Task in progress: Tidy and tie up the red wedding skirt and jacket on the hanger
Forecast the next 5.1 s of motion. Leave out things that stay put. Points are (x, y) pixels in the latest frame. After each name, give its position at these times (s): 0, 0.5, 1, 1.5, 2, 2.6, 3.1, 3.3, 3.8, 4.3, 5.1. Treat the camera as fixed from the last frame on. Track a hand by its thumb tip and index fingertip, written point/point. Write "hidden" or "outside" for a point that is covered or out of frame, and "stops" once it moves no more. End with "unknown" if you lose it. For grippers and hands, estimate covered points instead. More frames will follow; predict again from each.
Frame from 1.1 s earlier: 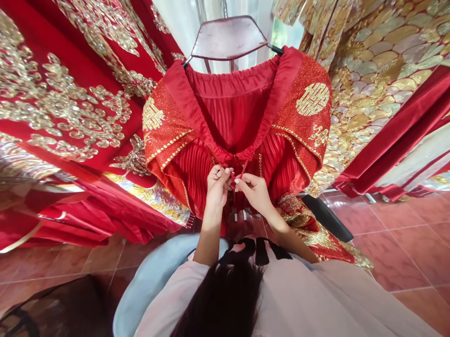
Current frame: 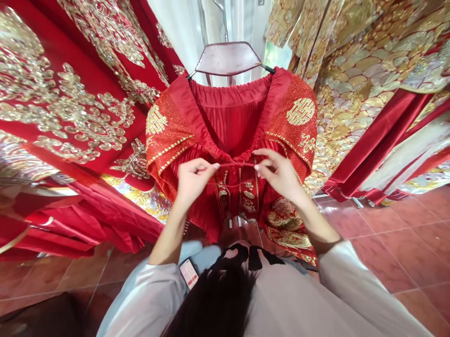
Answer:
red pleated wedding skirt: (236, 167) (234, 159) (237, 165) (237, 164) (236, 161) (235, 163) (236, 157) stops
left hand: (220, 165)/(213, 175) (161, 119)/(163, 126) (228, 141)/(228, 137) (225, 139)/(225, 138) (205, 105)/(199, 109) (217, 84)/(214, 90) (230, 99)/(232, 105) (229, 103)/(230, 106) (215, 106)/(212, 109) (212, 108)/(207, 115) (176, 81)/(180, 96)
right hand: (255, 167)/(251, 156) (284, 130)/(276, 116) (247, 131)/(243, 132) (249, 128)/(245, 135) (269, 106)/(264, 105) (242, 100)/(239, 105) (239, 101)/(227, 95) (236, 100)/(229, 103) (256, 107)/(251, 109) (255, 105)/(259, 110) (298, 69)/(294, 89)

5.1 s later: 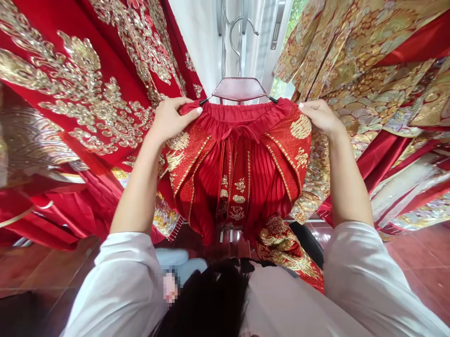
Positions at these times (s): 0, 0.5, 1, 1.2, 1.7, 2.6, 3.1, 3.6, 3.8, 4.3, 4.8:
red pleated wedding skirt: (236, 168) (242, 158) (240, 156) (238, 154) (275, 143) stops
red and gold embroidered wedding jacket: (287, 251) (287, 251) (287, 251) (287, 251) (286, 253) (212, 210) (165, 178) (191, 174) (200, 156) (206, 162) (205, 175)
left hand: (196, 99)/(196, 111) (201, 76)/(192, 100) (208, 125)/(191, 102) (234, 183)/(232, 181) (284, 236)/(287, 233) (181, 206)/(185, 197) (123, 151)/(120, 147) (188, 110)/(185, 112) (218, 85)/(216, 93) (210, 108)/(204, 106) (240, 99)/(226, 100)
right hand: (297, 103)/(294, 117) (295, 85)/(306, 103) (299, 115)/(293, 115) (308, 171)/(300, 174) (287, 231)/(279, 221) (240, 186)/(241, 192) (178, 112)/(182, 114) (205, 129)/(211, 137) (225, 128)/(226, 135) (225, 134)/(233, 145) (215, 137)/(223, 146)

